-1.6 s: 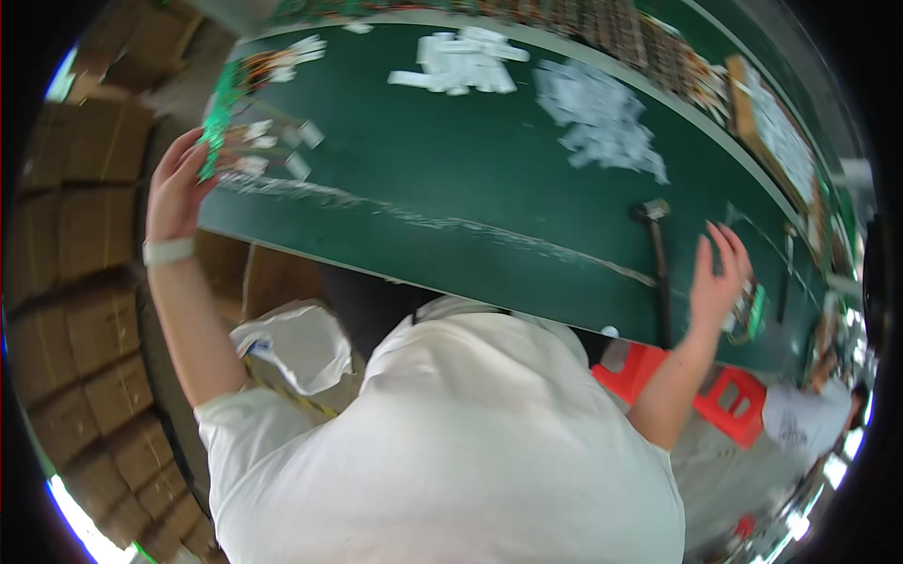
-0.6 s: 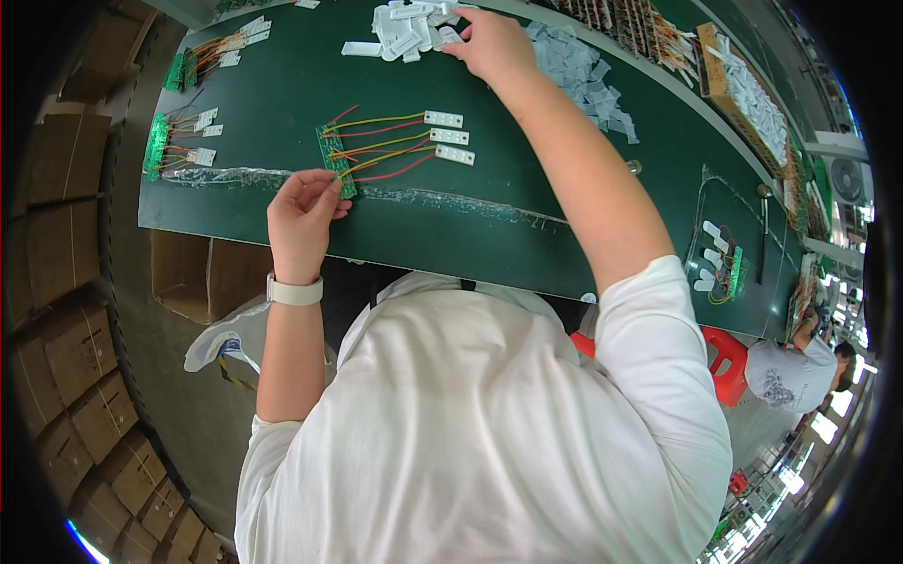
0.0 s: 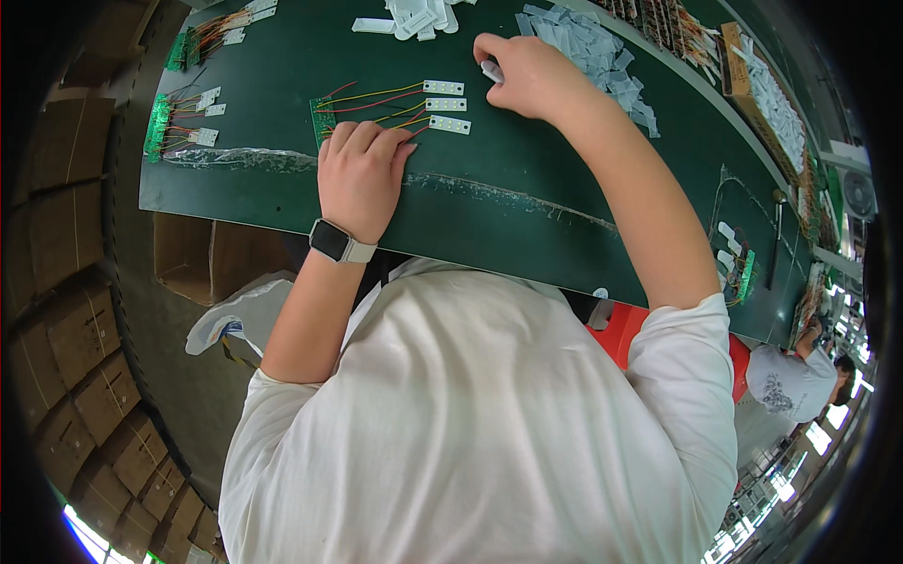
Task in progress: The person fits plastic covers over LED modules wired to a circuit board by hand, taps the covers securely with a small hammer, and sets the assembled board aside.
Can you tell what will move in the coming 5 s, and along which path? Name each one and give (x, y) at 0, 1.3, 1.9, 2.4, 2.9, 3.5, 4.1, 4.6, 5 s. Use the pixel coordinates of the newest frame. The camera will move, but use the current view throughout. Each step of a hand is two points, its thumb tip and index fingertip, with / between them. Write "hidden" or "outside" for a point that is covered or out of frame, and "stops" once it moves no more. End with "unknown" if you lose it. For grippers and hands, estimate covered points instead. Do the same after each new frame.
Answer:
green circuit board with wired LED modules: (323, 124) (352, 117) (369, 95) (369, 93) (371, 86) stops
white plastic housing: (491, 69) (502, 148) (492, 146) (485, 143) (486, 143) (491, 141) stops
translucent plastic cover: hidden hidden hidden hidden hidden hidden hidden (557, 77) (553, 124)
left hand: (408, 145)/(403, 133) (444, 156)/(442, 149) (451, 146)/(460, 122) (458, 159)/(473, 116) (457, 157)/(472, 118) (457, 159)/(473, 116) (456, 161)/(472, 118) (459, 161)/(471, 118) (466, 163)/(477, 118)
right hand: (498, 89)/(487, 61) (500, 162)/(499, 150) (500, 163)/(492, 148) (501, 160)/(487, 144) (499, 157)/(489, 142) (506, 154)/(494, 142) (561, 87)/(554, 71) (563, 78)/(562, 67) (544, 130)/(545, 115)

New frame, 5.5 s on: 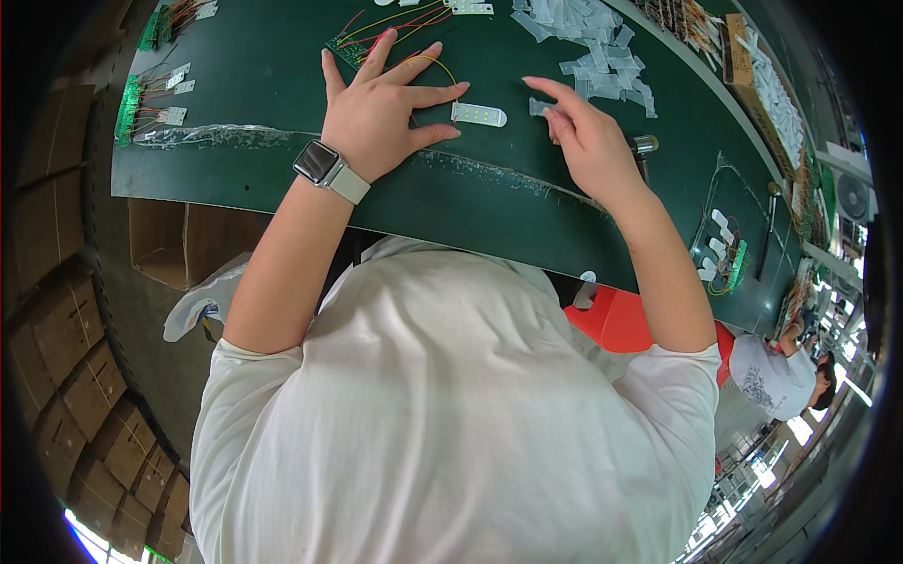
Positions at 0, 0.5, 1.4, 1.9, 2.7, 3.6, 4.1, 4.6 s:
small hammer with black handle: (642, 158) (642, 158) (642, 158) (642, 158) (642, 158) (645, 200) (540, 171) (508, 161)
translucent plastic cover: (542, 107) (551, 104) (475, 111) (479, 114) stops
right hand: (543, 121)/(532, 95) (546, 113)/(548, 102) (466, 121)/(474, 103) (471, 127)/(479, 101) (548, 297)/(556, 278) (626, 240)/(649, 228) (555, 239)/(542, 219) (542, 220)/(545, 203)

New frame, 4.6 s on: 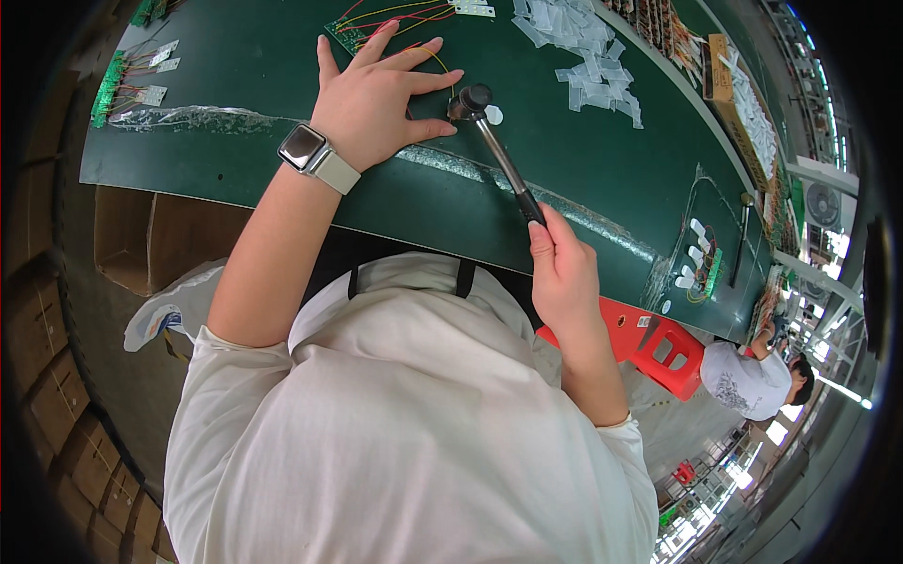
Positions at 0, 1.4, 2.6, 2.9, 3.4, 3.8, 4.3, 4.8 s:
small hammer with black handle: (504, 162) (534, 83) (534, 83) (534, 83) (534, 83) (534, 83) (567, 124) (501, 127)
right hand: (532, 226)/(533, 210) (468, 125)/(478, 105) (478, 131)/(484, 105) (478, 122)/(485, 103) (481, 120)/(481, 103) (487, 122)/(487, 97) (559, 145)/(565, 137) (511, 150)/(518, 138)

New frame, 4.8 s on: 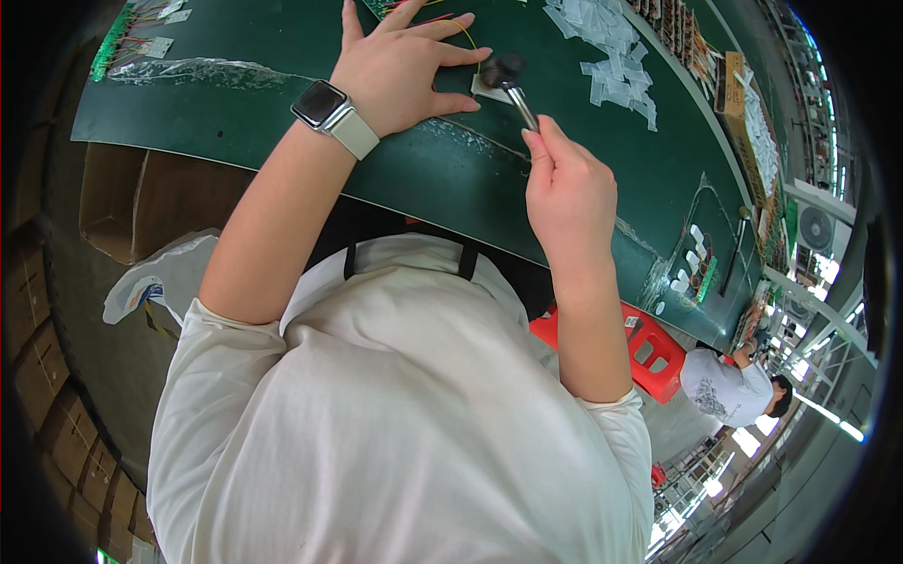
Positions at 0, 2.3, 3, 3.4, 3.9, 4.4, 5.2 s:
green circuit board with wired LED modules: (378, 7) (385, 27) (380, 23) (382, 28) (374, 40) (357, 43) (348, 33)
small hammer with black handle: (523, 110) hidden (643, 228) stops
white plastic housing: (491, 89) (491, 89) (478, 90) (476, 88) (462, 116) stops
translucent plastic cover: (490, 87) (490, 87) (477, 88) (474, 86) (461, 114) stops
left hand: (467, 106)/(484, 50) (345, 95)/(369, 65) (437, 103)/(446, 81) (452, 113)/(464, 109) (392, 137)/(401, 128) (352, 115)/(379, 80) (366, 74)/(382, 39)
right hand: (529, 134)/(536, 124) (607, 169)/(620, 150) (485, 99)/(493, 89) (480, 100)/(487, 90) (472, 132)/(465, 118) (483, 14)/outside (518, 55)/(515, 44)

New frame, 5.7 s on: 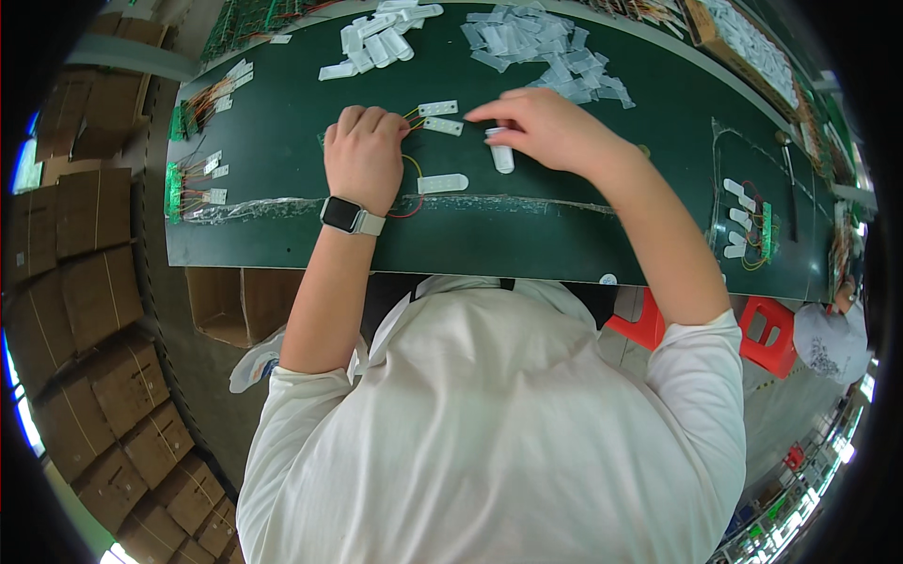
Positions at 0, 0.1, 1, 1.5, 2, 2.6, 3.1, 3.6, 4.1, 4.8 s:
green circuit board with wired LED modules: (339, 141) (334, 139) (341, 138) (343, 134) (340, 138) (342, 127) (365, 99) (362, 99) (362, 98) (379, 92)
white plastic housing: (501, 151) (491, 154) (467, 139) (464, 138) (456, 131) (453, 136) stops
left hand: (398, 129)/(398, 129) (391, 127)/(391, 127) (413, 143)/(412, 145) (414, 148)/(414, 145) (415, 143)/(414, 136) (427, 145)/(426, 123) (435, 154)/(431, 119) stops
right hand: (496, 143)/(482, 128) (478, 139)/(463, 114) (471, 153)/(452, 132) stops

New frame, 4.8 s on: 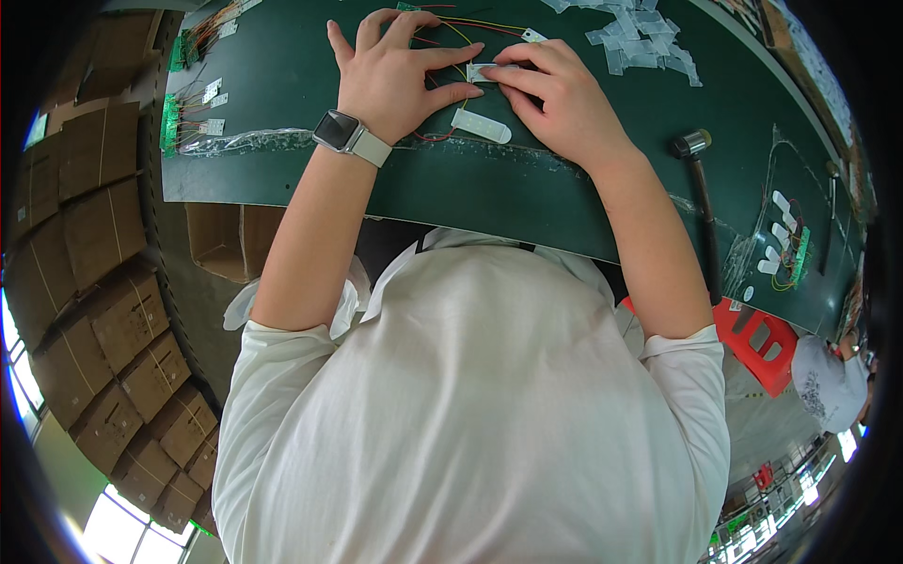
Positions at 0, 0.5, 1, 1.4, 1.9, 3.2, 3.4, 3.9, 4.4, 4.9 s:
translucent plastic cover: hidden hidden (623, 45) (620, 66) (589, 71) (540, 67) (549, 70) (506, 72) (495, 73) (503, 76)
right hand: (509, 89)/(488, 75) (525, 79)/(513, 60) (621, 54)/(630, 39) (622, 75)/(626, 68) (576, 83)/(577, 79) (538, 75)/(543, 60) (542, 75)/(552, 64) (503, 86)/(508, 66) (499, 89)/(503, 67) (508, 92)/(511, 61)

